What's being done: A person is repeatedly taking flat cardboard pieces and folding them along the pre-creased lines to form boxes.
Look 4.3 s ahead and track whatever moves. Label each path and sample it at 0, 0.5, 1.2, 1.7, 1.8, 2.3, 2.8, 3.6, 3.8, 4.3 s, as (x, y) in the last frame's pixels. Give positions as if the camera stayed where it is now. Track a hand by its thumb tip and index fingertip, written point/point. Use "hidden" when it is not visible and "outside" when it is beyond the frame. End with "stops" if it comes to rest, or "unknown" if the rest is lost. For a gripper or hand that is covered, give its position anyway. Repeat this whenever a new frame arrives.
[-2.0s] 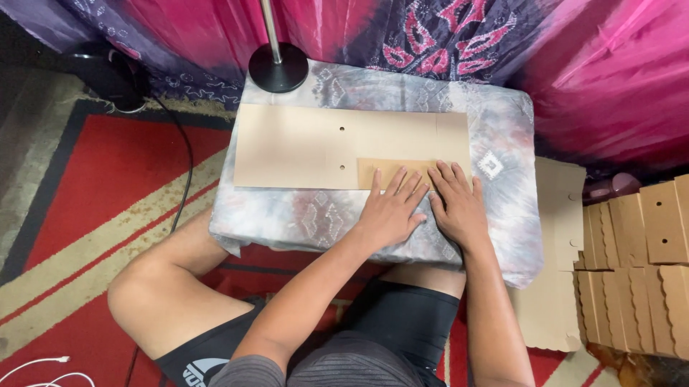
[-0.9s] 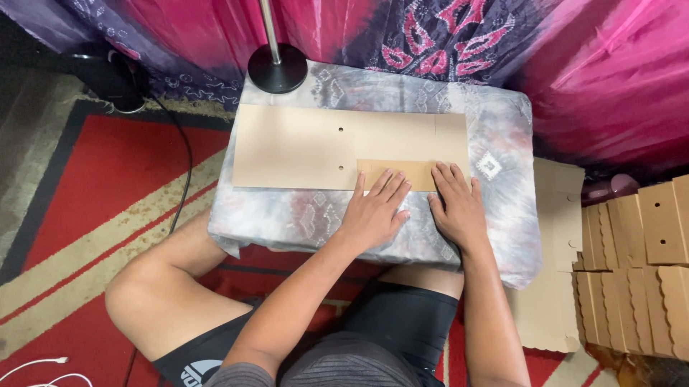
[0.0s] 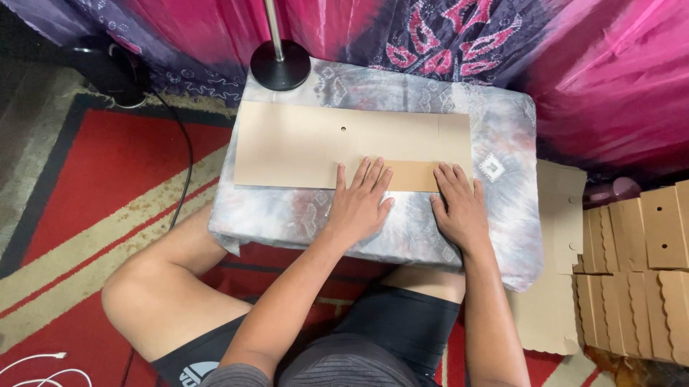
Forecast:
left hand: (392, 201)/(391, 171) (392, 200)/(391, 171) (407, 212)/(409, 180) (397, 212)/(396, 182) (400, 209)/(399, 178) (402, 213)/(400, 181) (394, 189)/(385, 160) (393, 197)/(385, 166) (390, 211)/(383, 180) (390, 214)/(385, 181)

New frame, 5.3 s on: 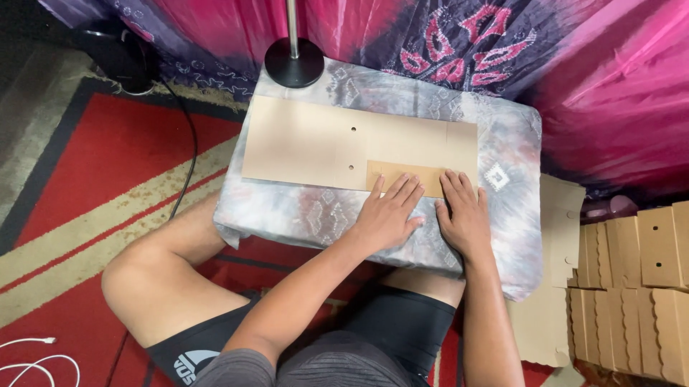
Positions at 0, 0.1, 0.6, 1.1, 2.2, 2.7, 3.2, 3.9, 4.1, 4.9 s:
left hand: (422, 220)/(423, 188) (413, 225)/(412, 191) (421, 212)/(417, 180) (411, 218)/(407, 186) (382, 200)/(387, 180) (376, 172)/(387, 152) stops
right hand: (438, 204)/(441, 176) (437, 203)/(441, 176) (438, 203)/(443, 177) (438, 207)/(441, 179) (439, 209)/(443, 182) (361, 208)/(380, 176) (411, 200)/(435, 173) (389, 218)/(410, 189) (415, 198)/(435, 174) (417, 201)/(442, 179)

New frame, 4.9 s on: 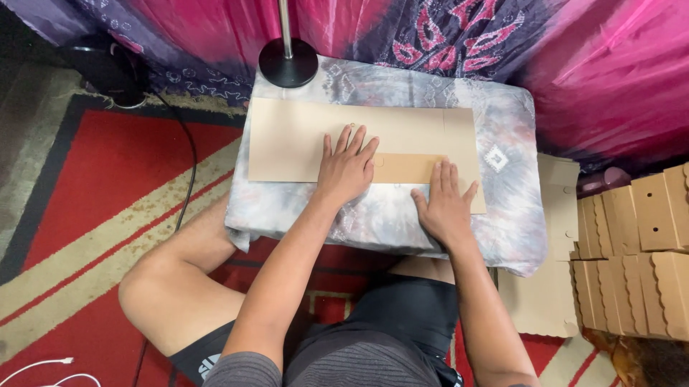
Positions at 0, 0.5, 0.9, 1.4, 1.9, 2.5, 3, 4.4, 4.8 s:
right hand: (414, 189)/(436, 165) (405, 191)/(430, 166) (418, 181)/(436, 158) (406, 181)/(419, 154) (408, 184)/(418, 156) (405, 180)/(420, 153) (406, 180)/(419, 153) (386, 200)/(397, 171) (372, 211)/(383, 179)

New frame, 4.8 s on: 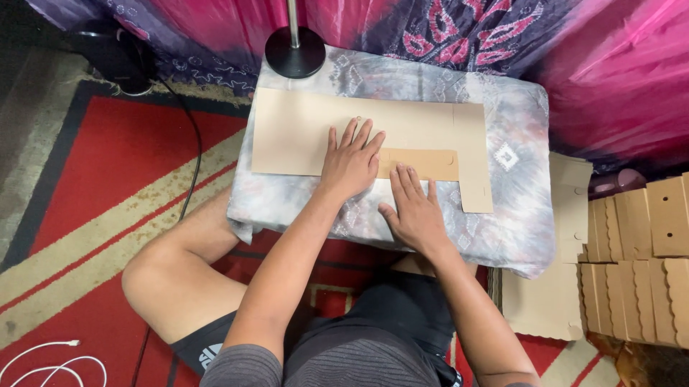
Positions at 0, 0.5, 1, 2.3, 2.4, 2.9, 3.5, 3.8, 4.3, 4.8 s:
left hand: (375, 158)/(383, 135) (375, 159)/(383, 136) (375, 158)/(383, 137) (411, 181)/(416, 155) (406, 184)/(412, 159) (404, 187)/(409, 162) (399, 214)/(399, 183) (426, 197)/(421, 163) (382, 176)/(390, 155) (372, 172)/(380, 145)
right hand: (378, 205)/(391, 172) (378, 206)/(396, 172) (401, 205)/(419, 174) (434, 192)/(445, 164) (434, 193)/(445, 165) (432, 195)/(442, 166) (434, 194)/(444, 166) (435, 193)/(446, 165) (443, 191)/(453, 163) (380, 189)/(385, 158)

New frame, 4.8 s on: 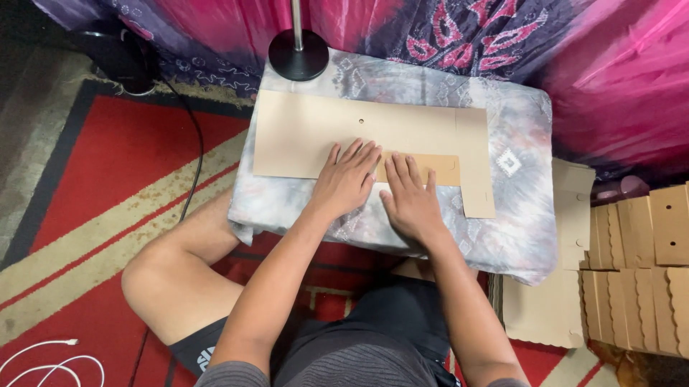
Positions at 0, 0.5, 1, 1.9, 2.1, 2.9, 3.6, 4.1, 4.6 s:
right hand: (381, 193)/(387, 162) (378, 201)/(383, 168) (379, 205)/(384, 171) (396, 171)/(400, 143) (395, 171)/(400, 144) (368, 201)/(374, 167) (370, 202)/(390, 166) (411, 198)/(424, 168) (409, 197)/(423, 168)

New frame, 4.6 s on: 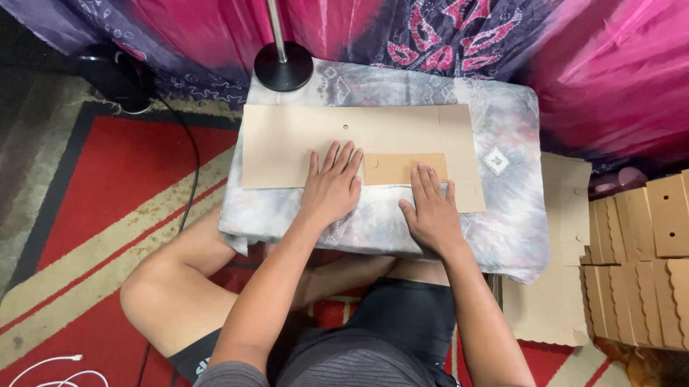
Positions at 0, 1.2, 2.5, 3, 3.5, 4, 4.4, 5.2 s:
flat brown cardboard box blank: (358, 145) (357, 152) (357, 158) (353, 160) (352, 161) (357, 159) (358, 163) (363, 169)
left hand: (357, 180)/(360, 153) (358, 190)/(360, 162) (363, 193)/(362, 163) (357, 202)/(364, 190) (352, 189)/(362, 176) (351, 183)/(362, 174) (361, 195)/(374, 175) (381, 185)/(380, 181)
right hand: (399, 202)/(413, 172) (362, 209)/(369, 177) (437, 185)/(442, 153) (438, 213)/(440, 209) (451, 205)/(444, 209) (423, 192)/(427, 175) (427, 182)/(425, 183) (422, 195)/(406, 157)

